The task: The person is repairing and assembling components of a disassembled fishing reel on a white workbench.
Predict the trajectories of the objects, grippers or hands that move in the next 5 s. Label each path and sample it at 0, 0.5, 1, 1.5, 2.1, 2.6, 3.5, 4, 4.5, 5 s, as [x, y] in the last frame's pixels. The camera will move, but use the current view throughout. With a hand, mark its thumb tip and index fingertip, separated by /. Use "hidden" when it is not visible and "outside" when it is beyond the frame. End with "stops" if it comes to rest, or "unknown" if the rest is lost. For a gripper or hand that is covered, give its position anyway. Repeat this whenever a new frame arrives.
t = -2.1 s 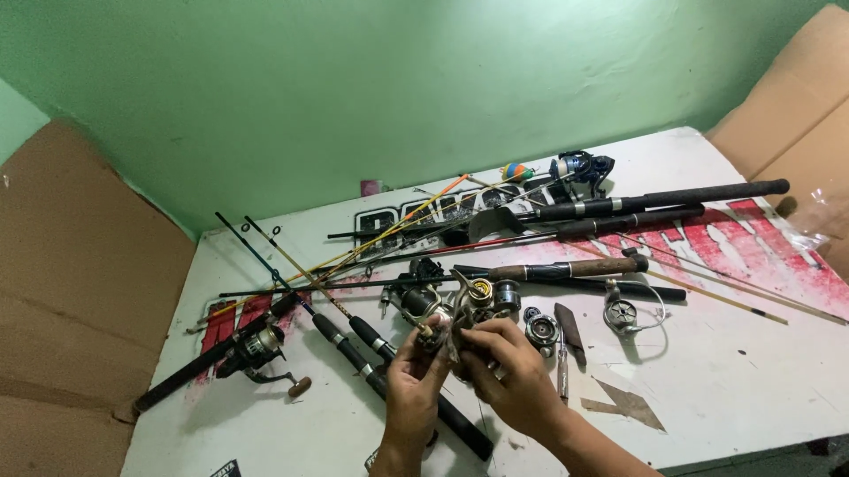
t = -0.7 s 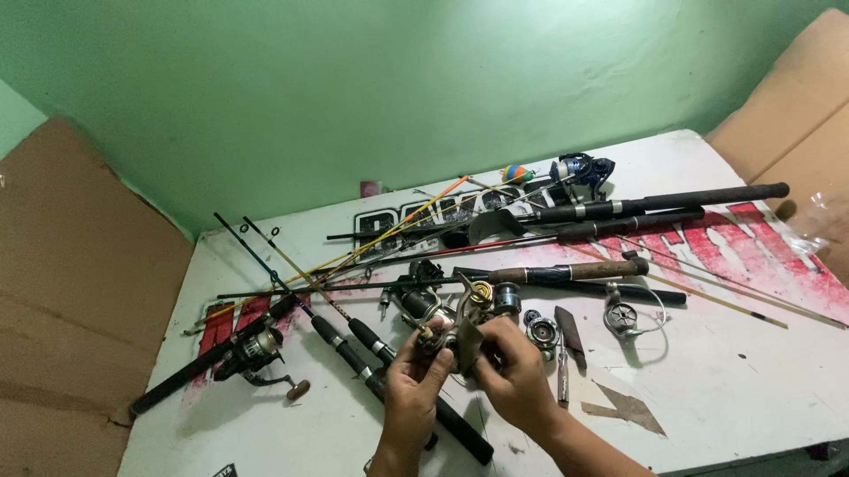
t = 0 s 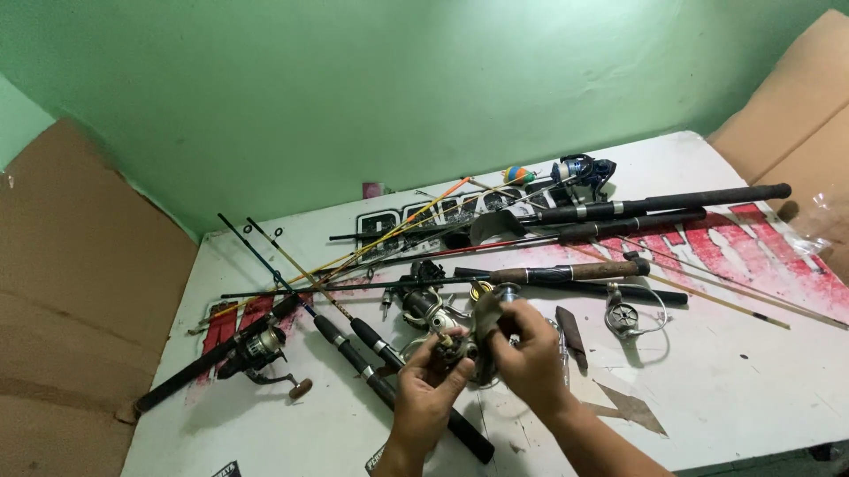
silver fishing reel body: [459, 344] [459, 340] [457, 342] [457, 339] [451, 337] [444, 324] stops
folded gray-brown sandpaper piece: [487, 318] [484, 323] [485, 325] [486, 321] [480, 337] [470, 339] [460, 340] [456, 347] stops
left hand: [473, 366]/[464, 332] [469, 360]/[459, 328] [465, 359]/[462, 330] [465, 357]/[461, 323] [443, 349]/[421, 320] [450, 353]/[426, 307] [448, 348]/[446, 318] [437, 342]/[440, 311] [434, 342]/[442, 309] [434, 344]/[447, 312]
right hand: [488, 323]/[485, 322] [482, 330]/[476, 326] [482, 320]/[465, 330] [486, 317]/[471, 317] [474, 344]/[467, 334] [468, 353]/[464, 340] [460, 351]/[463, 344] [455, 357]/[455, 346] [459, 361]/[459, 343] [466, 353]/[462, 337]

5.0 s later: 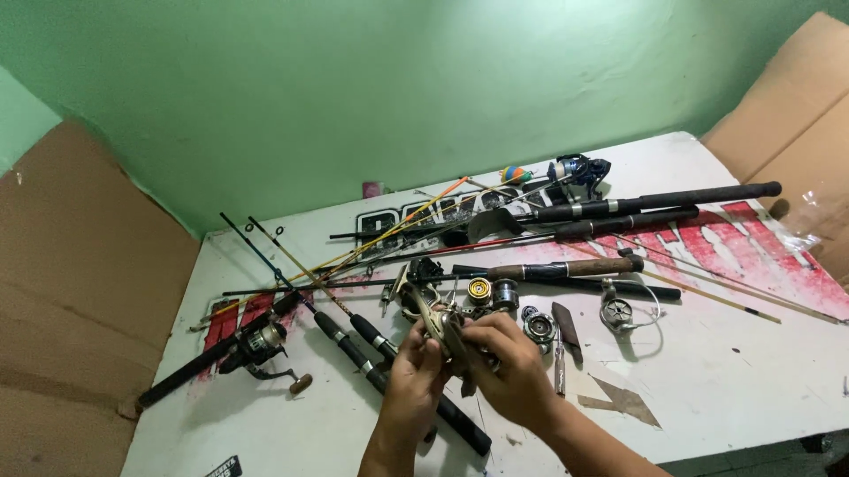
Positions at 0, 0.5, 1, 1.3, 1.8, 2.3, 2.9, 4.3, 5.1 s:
folded gray-brown sandpaper piece: [456, 344] [461, 346] [463, 360] [464, 356] [458, 348] [466, 354] [467, 352] [465, 337] [471, 316]
left hand: [432, 341]/[444, 311] [444, 348]/[450, 320] [438, 349]/[443, 314] [452, 353]/[446, 312] [449, 346]/[444, 308] [450, 349]/[440, 309] [453, 349]/[445, 309] [457, 356]/[440, 314] [458, 357]/[456, 318]
right hand: [463, 350]/[459, 335] [470, 343]/[464, 331] [467, 354]/[459, 341] [471, 347]/[465, 336] [457, 363]/[454, 344] [471, 347]/[465, 336] [466, 356]/[465, 343] [469, 347]/[469, 341] [478, 333]/[477, 327]

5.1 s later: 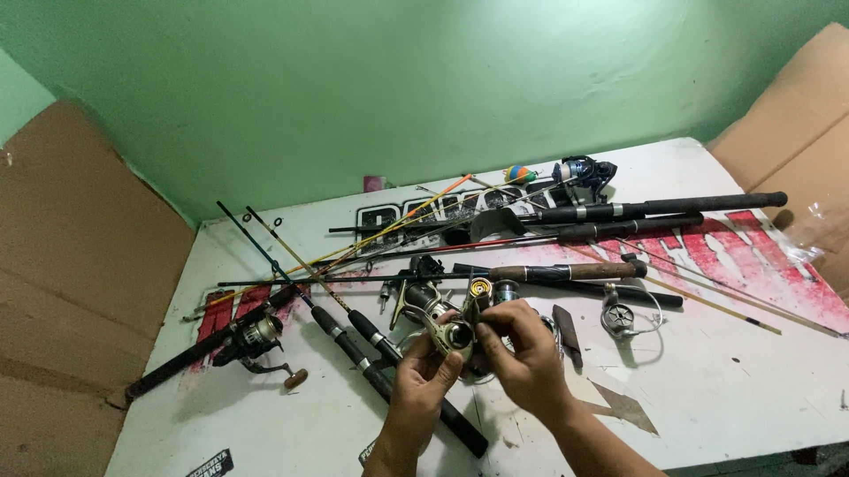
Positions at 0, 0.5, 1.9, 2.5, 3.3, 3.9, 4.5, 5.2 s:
left hand: [459, 356]/[458, 316] [452, 353]/[457, 318] [453, 357]/[458, 332] [459, 358]/[470, 351] [443, 346]/[451, 316] [440, 352]/[447, 321] [442, 351]/[450, 323] [446, 351]/[458, 336]
right hand: [481, 333]/[479, 326] [477, 335]/[476, 324] [477, 335]/[474, 322] [478, 334]/[477, 320] [488, 319]/[483, 307] [472, 341]/[466, 329] [473, 338]/[468, 325] [476, 334]/[473, 321]

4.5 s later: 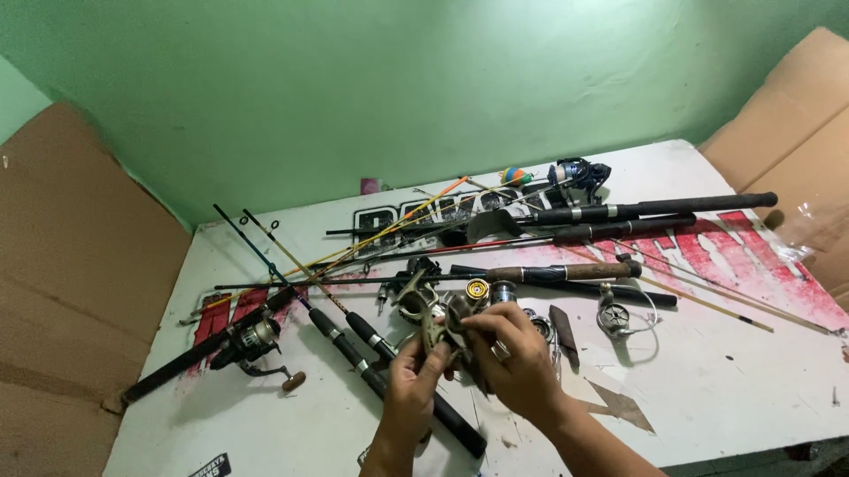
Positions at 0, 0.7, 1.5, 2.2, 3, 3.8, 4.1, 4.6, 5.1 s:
folded gray-brown sandpaper piece: [456, 319] [458, 317] [450, 331] [452, 340] [461, 329] [457, 337] [462, 342] [452, 346] [471, 319]
right hand: [471, 338]/[467, 325] [474, 334]/[471, 321] [460, 364]/[456, 337] [459, 364]/[460, 348] [470, 345]/[468, 324] [473, 346]/[477, 323] [475, 342]/[472, 327] [466, 347]/[464, 337] [486, 331]/[480, 320]

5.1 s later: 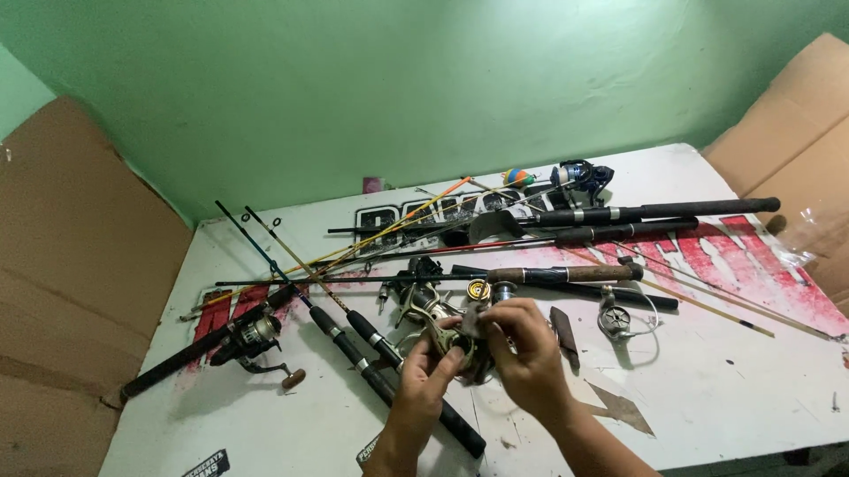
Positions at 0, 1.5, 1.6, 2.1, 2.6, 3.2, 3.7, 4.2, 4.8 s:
left hand: [458, 353]/[463, 321] [439, 365]/[452, 337] [441, 368]/[457, 342] [439, 368]/[454, 336] [438, 365]/[450, 336] [439, 368]/[453, 338] [437, 362]/[451, 335] [441, 360]/[454, 341] [440, 362]/[452, 342]

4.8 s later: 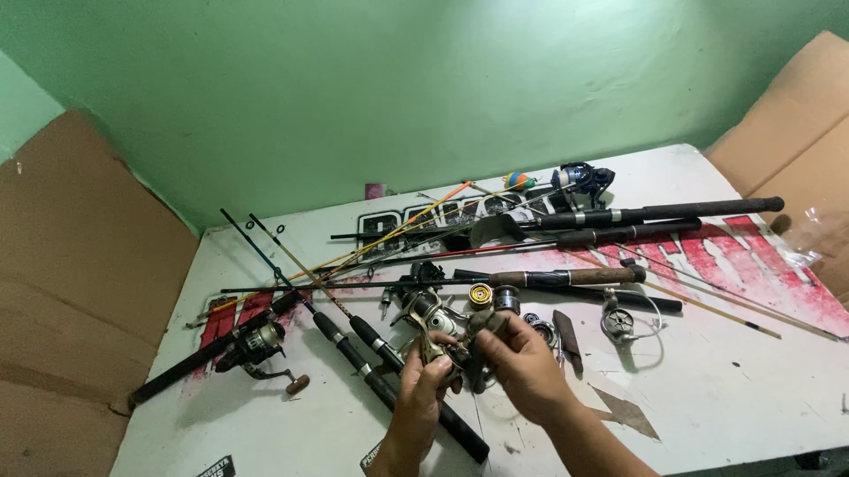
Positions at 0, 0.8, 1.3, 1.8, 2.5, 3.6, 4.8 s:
folded gray-brown sandpaper piece: [487, 329] [482, 333] [496, 336] [473, 335] [466, 332] stops
right hand: [486, 337]/[478, 332] [475, 349]/[468, 337] [508, 325]/[503, 310] [483, 339]/[477, 321] [476, 341]/[476, 328] [474, 344]/[474, 332] [475, 338]/[474, 334]

